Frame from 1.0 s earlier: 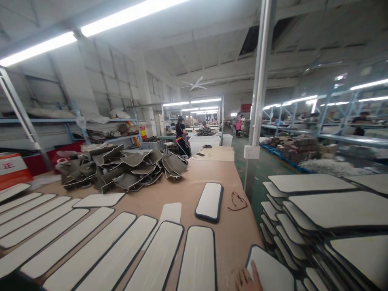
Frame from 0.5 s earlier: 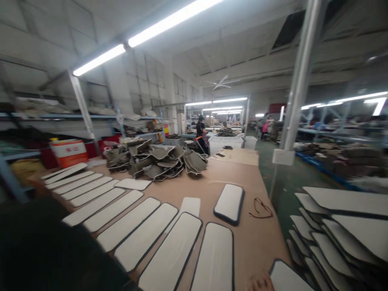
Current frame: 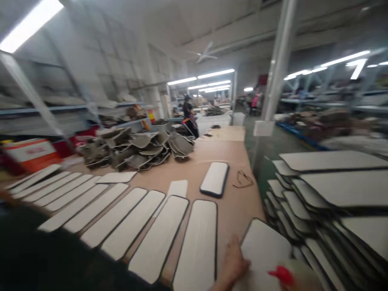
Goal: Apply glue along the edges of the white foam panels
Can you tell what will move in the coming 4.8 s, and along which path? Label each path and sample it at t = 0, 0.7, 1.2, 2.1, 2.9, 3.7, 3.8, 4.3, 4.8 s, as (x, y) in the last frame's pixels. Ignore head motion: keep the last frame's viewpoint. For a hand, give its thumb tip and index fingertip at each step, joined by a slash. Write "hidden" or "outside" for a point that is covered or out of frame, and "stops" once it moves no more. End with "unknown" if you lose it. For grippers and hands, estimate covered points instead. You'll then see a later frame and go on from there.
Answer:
glue squeeze bottle with red nozzle: (296, 277) (294, 279) (346, 288) (244, 208) (267, 205) (254, 213) (236, 217) (226, 215) (227, 214)
white foam panel with dark border: (265, 257) (262, 271) (224, 251) (143, 246) (103, 254) outside outside (54, 287) (50, 277)
left hand: (249, 266)/(235, 236) (250, 245)/(247, 242) (218, 225)/(224, 221) (175, 260)/(174, 274) (161, 237)/(173, 246) (144, 249)/(160, 256) (140, 253)/(159, 259) (136, 248)/(154, 254) (132, 236)/(148, 244)
right hand: (286, 263)/(275, 255) (314, 290)/(300, 278) outside/(354, 269) (249, 220)/(259, 198) (299, 220)/(286, 185) (271, 231)/(264, 169) (244, 239)/(246, 172) (235, 221)/(234, 184) (233, 224)/(236, 186)

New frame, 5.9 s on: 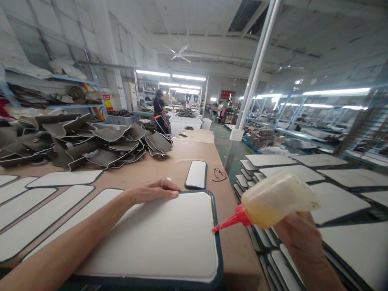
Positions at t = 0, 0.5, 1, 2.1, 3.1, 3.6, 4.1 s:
glue squeeze bottle with red nozzle: (275, 200) (277, 207) (285, 209) (260, 200) (264, 217) (270, 225) (267, 226)
white foam panel with dark border: (155, 238) (155, 234) (159, 228) (175, 226) (176, 234) (181, 222) (180, 210)
left hand: (181, 195)/(184, 205) (177, 193)/(181, 199) (174, 187)/(173, 194) (175, 189)/(174, 193) (177, 185)/(174, 189) (179, 179)/(177, 181) (173, 174)/(173, 175)
right hand: (283, 206)/(279, 183) (286, 211)/(287, 190) (287, 214)/(295, 195) (265, 204)/(268, 193) (272, 223)/(270, 200) (279, 234)/(274, 213) (273, 232)/(268, 210)

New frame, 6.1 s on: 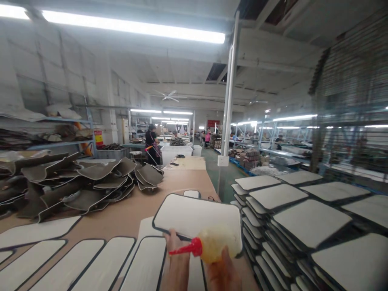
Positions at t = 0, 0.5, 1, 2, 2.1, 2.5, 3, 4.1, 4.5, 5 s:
glue squeeze bottle with red nozzle: (215, 243) (255, 247) (223, 260) (236, 219) (237, 220) (252, 225) (266, 233) (230, 238) (216, 246) (205, 252)
white foam panel with dark border: (197, 221) (219, 225) (172, 248) (148, 266) (146, 267) (132, 276) (146, 270) (145, 265) (137, 264) (138, 252)
left hand: (175, 226)/(177, 227) (152, 248)/(143, 232) (188, 219)/(187, 218) unknown
right hand: (227, 247)/(218, 238) (270, 247)/(255, 240) (237, 261)/(224, 253) (241, 222)/(240, 203) (242, 223)/(242, 204) (257, 230)/(258, 215) (267, 236)/(275, 218) (229, 244)/(239, 227) (211, 254)/(229, 226) unknown

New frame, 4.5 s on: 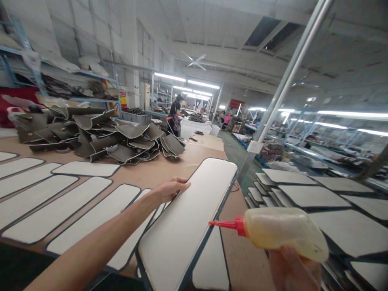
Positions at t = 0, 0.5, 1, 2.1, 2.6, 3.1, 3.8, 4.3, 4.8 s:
glue squeeze bottle with red nozzle: (281, 231) (265, 232) (252, 233) (336, 216) (332, 227) (303, 240) (262, 258) outside hidden
white foam panel with dark border: (188, 219) (186, 209) (180, 196) (198, 233) (207, 243) (206, 247) (212, 270) outside hidden
left hand: (195, 186)/(196, 187) (190, 179)/(189, 181) (185, 171)/(184, 172) (191, 213)/(198, 201) (199, 221)/(203, 205) (202, 224)/(204, 211) (205, 243)/(201, 223) outside unknown

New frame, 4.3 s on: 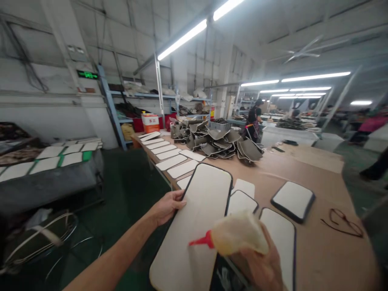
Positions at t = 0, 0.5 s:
glue squeeze bottle with red nozzle: (235, 234) (143, 232)
white foam panel with dark border: (194, 226) outside
left hand: (192, 205)/(196, 194) (31, 270)/(66, 244)
right hand: (242, 239)/(245, 217) (134, 247)/(159, 218)

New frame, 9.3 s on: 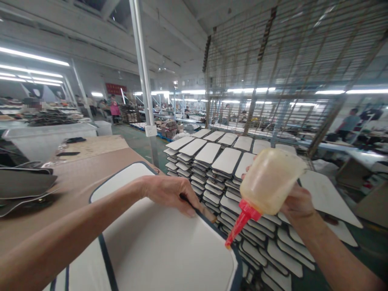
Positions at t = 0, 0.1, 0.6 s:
glue squeeze bottle with red nozzle: (269, 183) (274, 188) (289, 196)
white foam panel with dark border: (165, 242) (161, 247) (152, 250)
right hand: (278, 185)/(261, 160) (282, 189)/(266, 165) (299, 196)/(288, 174)

